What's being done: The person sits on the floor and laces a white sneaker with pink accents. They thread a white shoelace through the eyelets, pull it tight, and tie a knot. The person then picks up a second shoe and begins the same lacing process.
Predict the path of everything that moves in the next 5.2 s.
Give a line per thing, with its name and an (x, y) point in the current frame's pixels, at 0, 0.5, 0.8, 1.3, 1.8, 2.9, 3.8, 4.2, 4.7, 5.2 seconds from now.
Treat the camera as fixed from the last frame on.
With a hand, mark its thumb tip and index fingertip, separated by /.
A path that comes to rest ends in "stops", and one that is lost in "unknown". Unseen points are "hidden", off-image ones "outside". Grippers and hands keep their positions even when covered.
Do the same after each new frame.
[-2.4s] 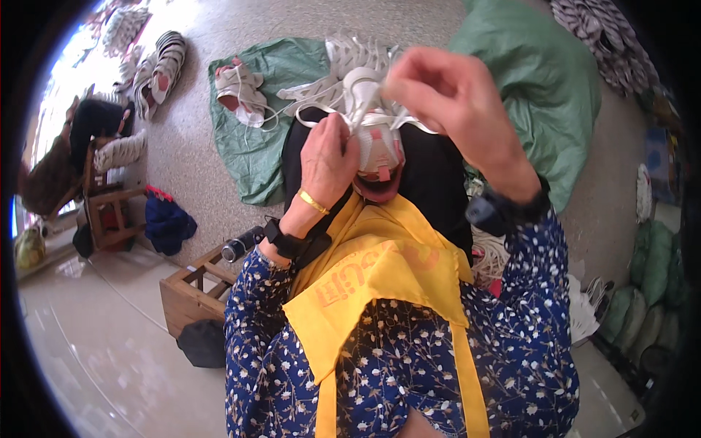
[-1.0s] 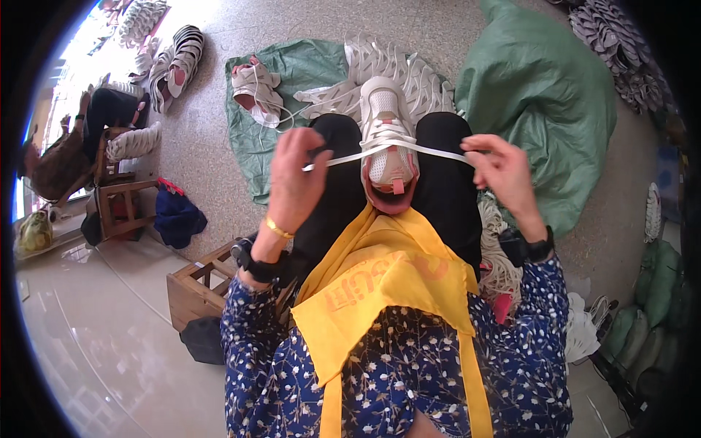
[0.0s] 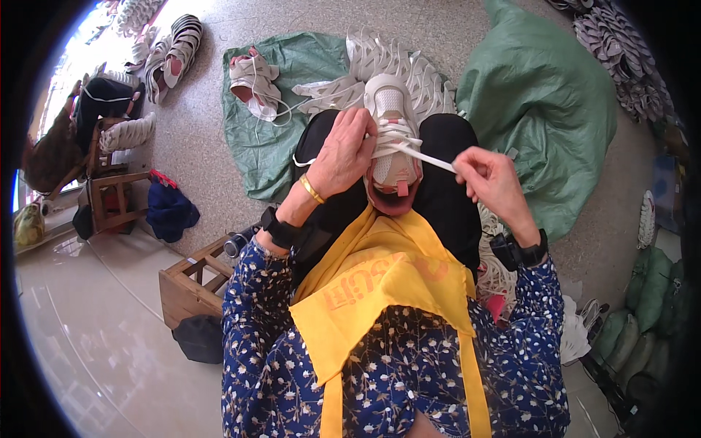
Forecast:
left hand: (370, 137)/(370, 132) (377, 152)/(367, 148) (376, 153)/(364, 147) (340, 164)/(329, 158) (350, 165)/(340, 163) (345, 160)/(341, 161) (396, 189)/(388, 174) (396, 191)/(405, 180) (396, 194)/(412, 182) (373, 157)/(373, 149)
right hand: (455, 170)/(459, 171) (406, 133)/(405, 131) (405, 152)/(409, 130) (412, 152)/(416, 136) (429, 154)/(431, 146) (472, 132)/(488, 157) (416, 152)/(421, 148) (416, 146)/(420, 146) (407, 149)/(412, 148) (401, 143)/(401, 147)

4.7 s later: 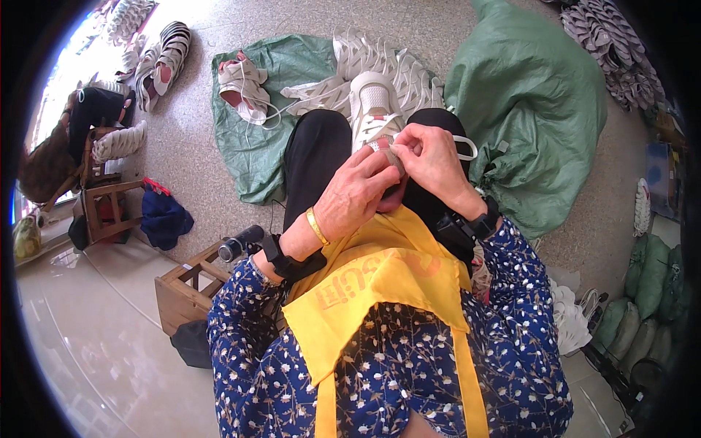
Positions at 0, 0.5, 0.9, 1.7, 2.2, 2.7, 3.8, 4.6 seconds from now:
flat white shoelace: (382, 129) (380, 129) (379, 128) (375, 136) (371, 138) (372, 134) (377, 135) (377, 129)
left hand: (386, 191)/(401, 178) (361, 155)/(361, 146) (369, 143)/(366, 138) (230, 169)/(226, 169) (230, 179)/(223, 176) (353, 150)/(348, 143) (315, 118)/(305, 125) (368, 156)/(368, 150)
right hand: (395, 145)/(400, 144) (388, 140)/(389, 144) (390, 135)/(395, 133) (415, 121)/(410, 117) (391, 126)/(392, 121) (384, 135)/(389, 143) (497, 160)/(491, 158) (393, 159)/(392, 150)

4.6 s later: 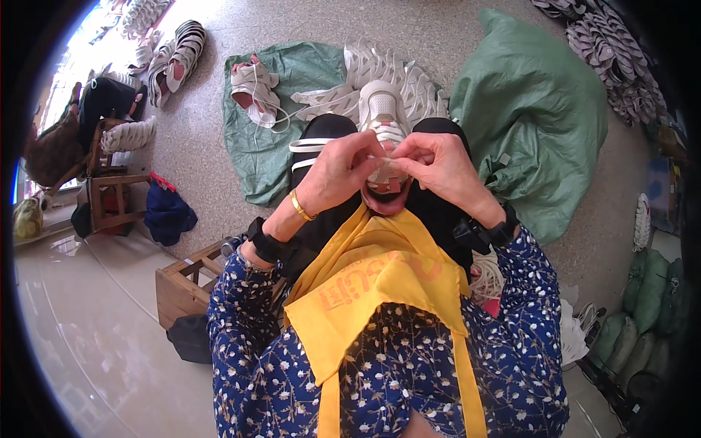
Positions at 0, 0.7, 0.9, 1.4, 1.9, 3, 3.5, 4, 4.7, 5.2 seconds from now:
left hand: (375, 162)/(375, 157) (370, 150)/(363, 150) (371, 150)/(365, 150) (383, 150)/(381, 144) (377, 142)/(375, 141) (382, 148)/(373, 143) (320, 120)/(320, 117) (355, 140)/(356, 133) (354, 152)/(345, 153) (282, 160)/(277, 159)
right hand: (399, 166)/(398, 158) (402, 182)/(403, 179) (402, 181)/(403, 177) (402, 180)/(402, 174) (400, 146)/(402, 141) (403, 145)/(405, 145) (437, 112)/(432, 119) (564, 155)/(560, 153) (421, 154)/(419, 146) (501, 161)/(499, 158)

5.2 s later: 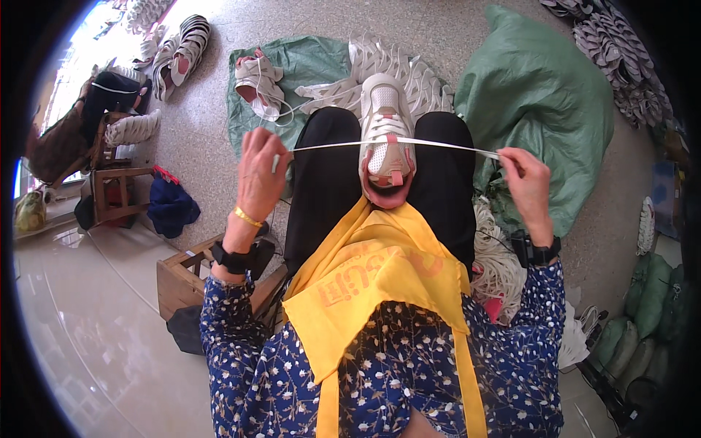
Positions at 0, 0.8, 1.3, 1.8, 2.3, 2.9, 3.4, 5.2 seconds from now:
left hand: (284, 152)/(278, 151) (194, 169)/(187, 172) (195, 79)/(195, 82) (349, 158)/(343, 157) (351, 149)/(347, 152) (352, 148)/(348, 151) (353, 148)/(349, 150) (365, 146)/(356, 145)
right hand: (505, 157)/(503, 153) (550, 174)/(549, 175) (532, 102)/(521, 94) (416, 136)/(420, 134) (419, 140)/(420, 136) (415, 140)/(423, 139) stops

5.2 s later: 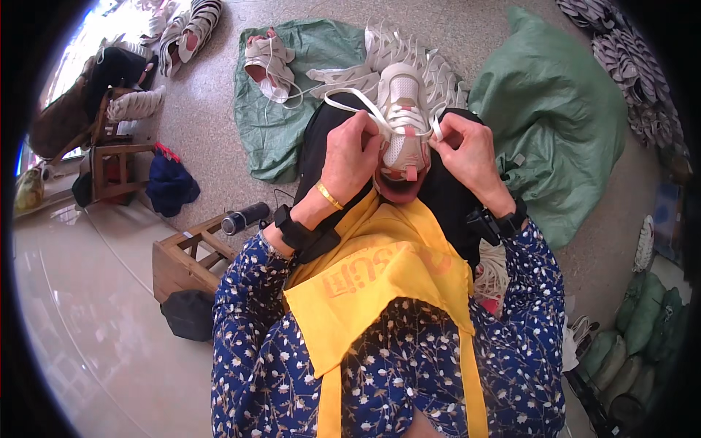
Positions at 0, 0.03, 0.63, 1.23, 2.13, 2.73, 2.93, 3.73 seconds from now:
flat white shoelace: (402, 125) (402, 125) (404, 124) (404, 122) (403, 118) (401, 118) (390, 111) (408, 133)
right hand: (435, 134)/(443, 135) (435, 134)/(443, 134) (429, 154)/(440, 145) (436, 142)/(437, 134) (434, 137)/(433, 133) (399, 166)/(401, 159) (397, 133)/(399, 127) (558, 208)/(551, 203)

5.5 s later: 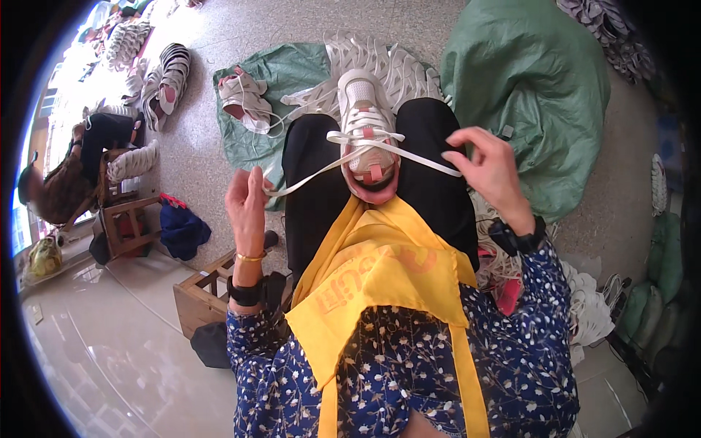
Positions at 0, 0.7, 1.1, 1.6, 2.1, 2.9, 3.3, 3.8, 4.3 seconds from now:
left hand: (257, 168)/(263, 184) (337, 134)/(332, 130) (332, 140)/(331, 130) (329, 149)/(320, 137) (326, 162)/(323, 160) (259, 195)/(253, 194) (249, 187)/(243, 188) (290, 85)/(296, 91) (337, 158)/(331, 161)
right hand: (456, 160)/(461, 148) (388, 127)/(384, 126) (396, 123)/(399, 120) (419, 142)/(422, 126) (429, 152)/(424, 143) (497, 165)/(491, 161) (486, 164)/(488, 165) (424, 92)/(414, 97) (408, 136)/(408, 137)

